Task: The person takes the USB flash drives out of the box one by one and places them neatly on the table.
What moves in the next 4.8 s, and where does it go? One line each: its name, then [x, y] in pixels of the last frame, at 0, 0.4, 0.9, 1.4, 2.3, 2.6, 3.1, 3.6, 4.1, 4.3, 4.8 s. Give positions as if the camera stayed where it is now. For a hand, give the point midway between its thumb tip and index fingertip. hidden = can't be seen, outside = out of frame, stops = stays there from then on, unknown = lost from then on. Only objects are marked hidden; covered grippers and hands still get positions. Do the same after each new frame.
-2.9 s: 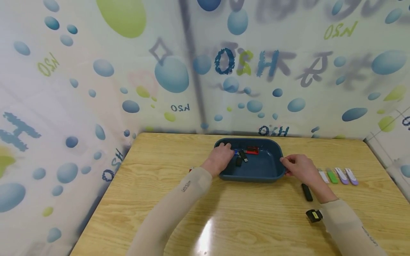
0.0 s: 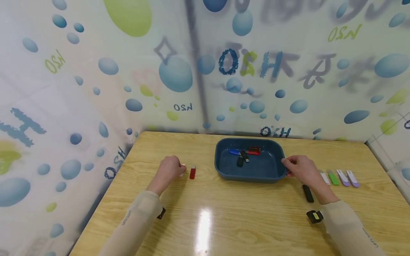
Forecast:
short black USB flash drive: [240, 161] [240, 161] [240, 161] [240, 161] [239, 157] [239, 156] [227, 148] [200, 150] [177, 160] [174, 168] [173, 172]
left hand: [178, 173] [178, 173] [179, 173] [211, 148] [239, 160] [234, 160] [227, 151] [200, 152] [176, 162] [172, 167] [170, 171]

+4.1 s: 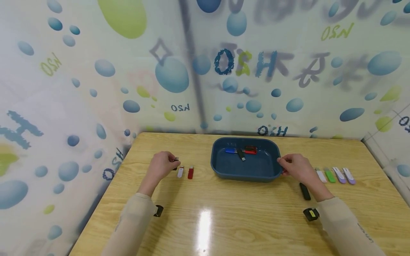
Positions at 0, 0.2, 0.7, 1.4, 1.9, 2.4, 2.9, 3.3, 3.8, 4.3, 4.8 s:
short black USB flash drive: [175, 160] [172, 168] [171, 172] stops
left hand: [174, 162] [170, 167] [168, 171] [168, 173] [176, 153] [211, 149] [229, 152] [232, 151] [233, 153] [231, 153] [229, 155]

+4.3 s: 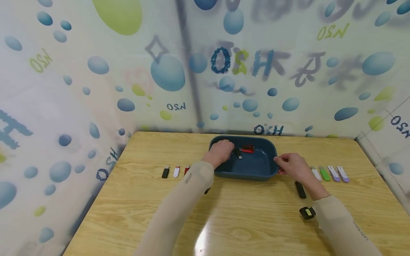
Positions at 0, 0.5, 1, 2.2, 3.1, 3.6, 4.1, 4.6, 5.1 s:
blue USB flash drive: hidden hidden hidden [216, 144] [181, 149] [163, 159] [156, 167] stops
left hand: [227, 152] [226, 154] [226, 152] [216, 145] [180, 149] [161, 160] [154, 168] stops

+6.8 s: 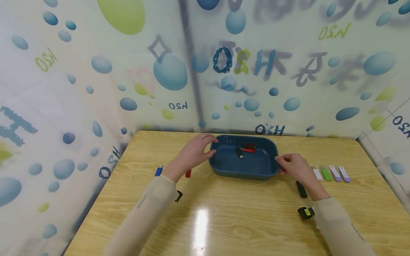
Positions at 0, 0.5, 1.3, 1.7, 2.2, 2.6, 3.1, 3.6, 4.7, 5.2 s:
slim black USB flash drive: [240, 152] [240, 152] [240, 155] [240, 156] [239, 154] [229, 146] [206, 140] [180, 144] [152, 160] [150, 166]
left hand: [213, 147] [232, 151] [239, 155] [234, 157] [234, 155] [227, 147] [205, 143] [178, 147] [150, 163] [147, 169]

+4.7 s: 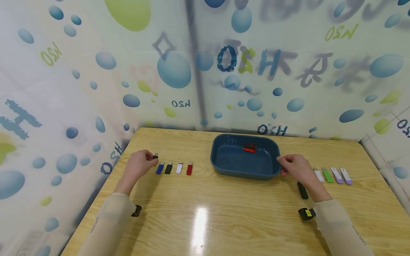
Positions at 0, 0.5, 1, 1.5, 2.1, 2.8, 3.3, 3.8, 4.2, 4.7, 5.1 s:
slim black USB flash drive: [154, 157] [152, 163] [151, 165] [151, 166] stops
left hand: [152, 160] [149, 166] [147, 169] [148, 169] [146, 170] [192, 147] [235, 148] [248, 152] [249, 152] [247, 152] [246, 150]

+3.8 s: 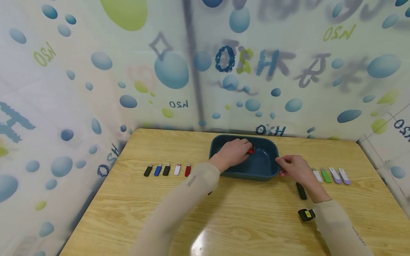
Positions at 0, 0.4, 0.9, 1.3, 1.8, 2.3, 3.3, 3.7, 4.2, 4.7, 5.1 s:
dark maroon USB flash drive: hidden hidden hidden [250, 152] [250, 152] [243, 150] [206, 142] [198, 150] [198, 166] [199, 170] [199, 170]
left hand: [246, 153] [248, 153] [246, 153] [245, 151] [245, 150] [240, 152] [205, 144] [198, 152] [196, 165] stops

